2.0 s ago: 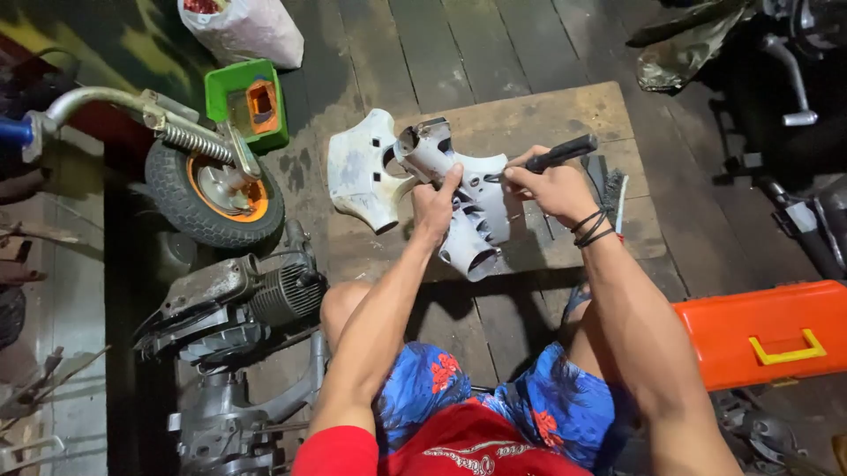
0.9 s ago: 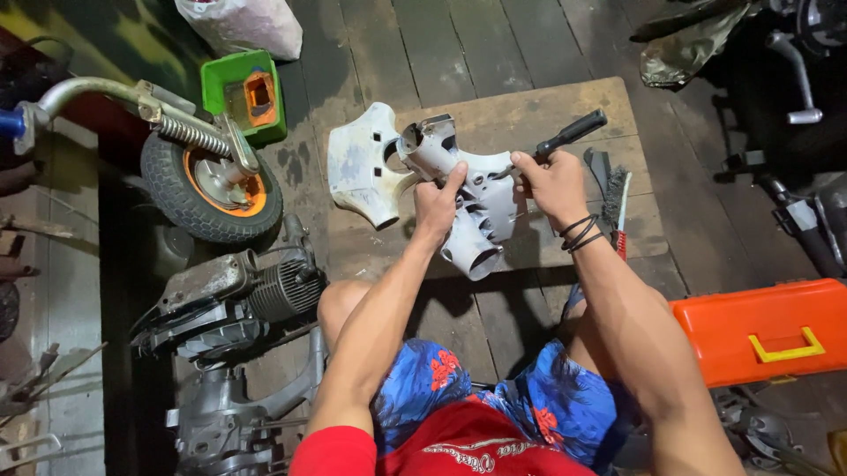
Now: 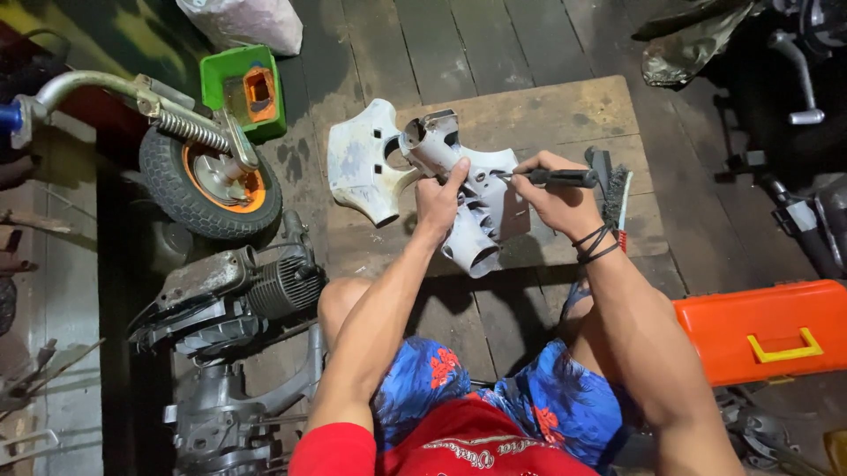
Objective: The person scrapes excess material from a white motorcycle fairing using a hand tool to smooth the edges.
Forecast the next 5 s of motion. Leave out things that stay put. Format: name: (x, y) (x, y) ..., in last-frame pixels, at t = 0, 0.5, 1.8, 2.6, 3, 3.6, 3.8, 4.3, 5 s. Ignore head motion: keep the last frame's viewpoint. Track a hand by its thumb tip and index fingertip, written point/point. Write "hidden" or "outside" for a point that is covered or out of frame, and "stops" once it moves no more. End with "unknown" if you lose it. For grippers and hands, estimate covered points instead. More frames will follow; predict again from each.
white handlebar fairing with tubular ends: (467, 193) (470, 192) (474, 189) (468, 190) (468, 191) (461, 165) (465, 166) stops
black-handled scraping tool: (551, 176) (543, 192) (542, 181) (611, 169) (585, 178) (601, 170) (592, 171) (550, 188) (537, 195)
left hand: (472, 154)/(455, 202) (473, 162)/(466, 200) (478, 163)/(472, 200) (451, 153)/(453, 201) (456, 152)/(455, 181) (454, 139)/(449, 151) (467, 138)/(442, 138) (471, 128)/(454, 145) (484, 142)/(449, 126)
right hand: (513, 177)/(520, 175) (511, 179)/(518, 182) (508, 175)/(516, 176) (562, 148)/(565, 146) (541, 163)/(541, 163) (562, 146)/(569, 134) (544, 153)/(547, 143) (511, 164)/(509, 158) (503, 162)/(500, 160)

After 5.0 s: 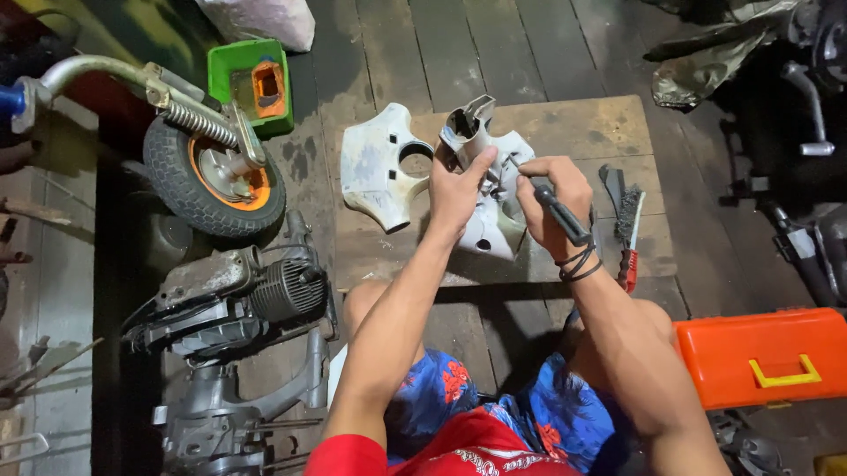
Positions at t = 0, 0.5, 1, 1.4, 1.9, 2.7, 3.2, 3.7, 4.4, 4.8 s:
black-handled scraping tool: (556, 209) (550, 196) (547, 202) (538, 195) (542, 206) (548, 209) (541, 209) (541, 208) (553, 202) (538, 198)
left hand: (503, 152)/(467, 133) (503, 149)/(464, 129) (499, 150)/(456, 134) (497, 146)/(454, 131) (497, 150)/(456, 134) (495, 150)/(455, 136) (497, 150)/(458, 135) (497, 151)/(456, 135) (476, 138)/(451, 133) (471, 142)/(451, 135)
right hand: (523, 174)/(520, 171) (515, 171)/(515, 169) (514, 172)/(511, 172) (513, 182)/(509, 179) (507, 184)/(501, 180) (511, 185)/(505, 187) (510, 187)/(508, 189) (510, 186)/(507, 191) (506, 185)/(509, 183) (497, 190)/(501, 193)

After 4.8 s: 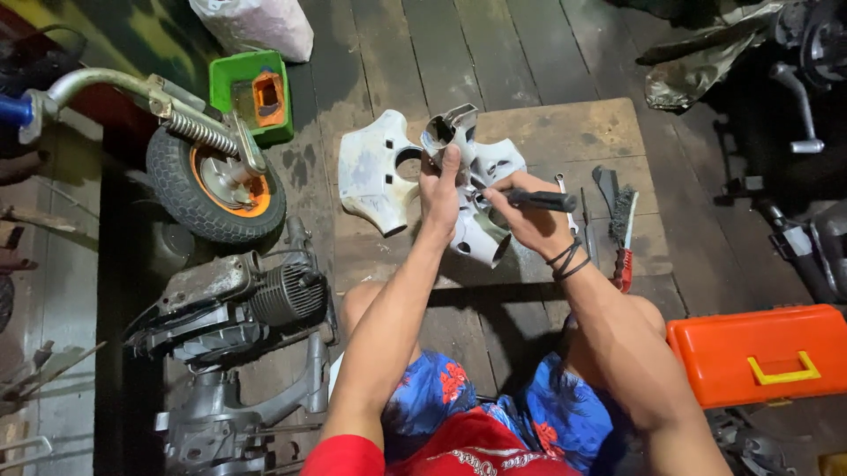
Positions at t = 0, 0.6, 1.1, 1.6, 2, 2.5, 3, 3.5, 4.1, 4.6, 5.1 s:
black-handled scraping tool: (528, 198) (540, 198) (535, 193) (554, 185) (534, 188) (543, 194) (526, 198) (543, 205) (519, 210) (534, 209) (524, 204)
left hand: (461, 146)/(443, 140) (473, 150)/(447, 150) (479, 156)/(462, 147) (476, 157)/(461, 150) (474, 156)/(460, 149) (469, 153)/(450, 149) (472, 154)/(453, 148) (469, 153)/(452, 150) (463, 156)/(444, 147) (451, 154)/(440, 149) (456, 152)/(442, 145)
right hand: (488, 192)/(493, 194) (494, 185)/(497, 195) (493, 189)/(500, 200) (502, 180)/(506, 188) (490, 190)/(495, 195) (497, 179)/(499, 189) (487, 188)/(490, 197) (495, 183)/(496, 190) (480, 190)/(481, 195) (489, 185)/(490, 185) (482, 191)/(483, 194)

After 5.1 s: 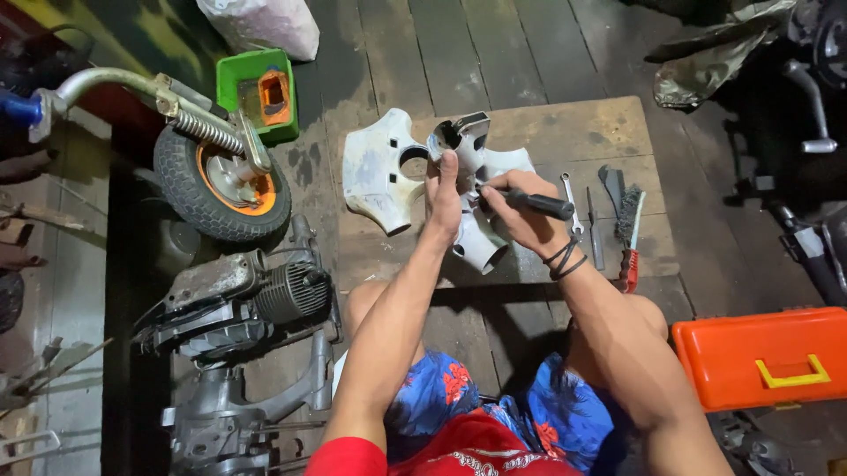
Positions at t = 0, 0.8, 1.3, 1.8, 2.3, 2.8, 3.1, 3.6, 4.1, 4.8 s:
black-handled scraping tool: (528, 201) (537, 211) (547, 207) (547, 201) (537, 195) (539, 197) (530, 195) (547, 197) (527, 195) (534, 201)

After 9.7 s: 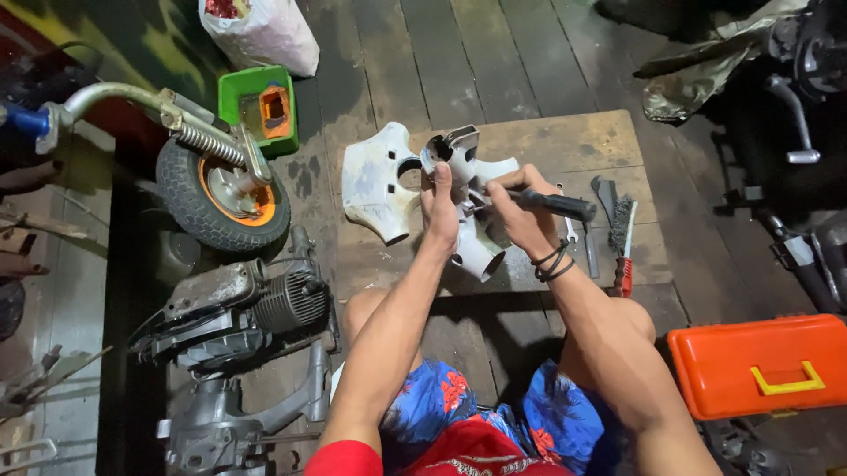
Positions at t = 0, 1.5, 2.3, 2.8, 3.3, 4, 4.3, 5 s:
white handlebar fairing with tubular ends: (467, 200) (467, 198) (469, 197) (465, 194) (466, 194) (482, 198) (485, 216) (407, 250)
black-handled scraping tool: (547, 202) (529, 205) (545, 211) (535, 212) (525, 199) (519, 190) (513, 179) (400, 213)
left hand: (451, 163)/(442, 156) (454, 156)/(439, 151) (453, 151)/(430, 155) (446, 152)/(425, 156) (448, 156)/(438, 152) (482, 165)/(471, 160) (497, 196)/(474, 176) (407, 332)/(414, 292)
right hand: (493, 186)/(500, 192) (480, 192)/(485, 198) (494, 185)/(495, 192) (489, 183)/(490, 190) (483, 184)/(484, 191) (484, 199)/(509, 146) (484, 211)/(502, 202) (401, 250)/(411, 234)

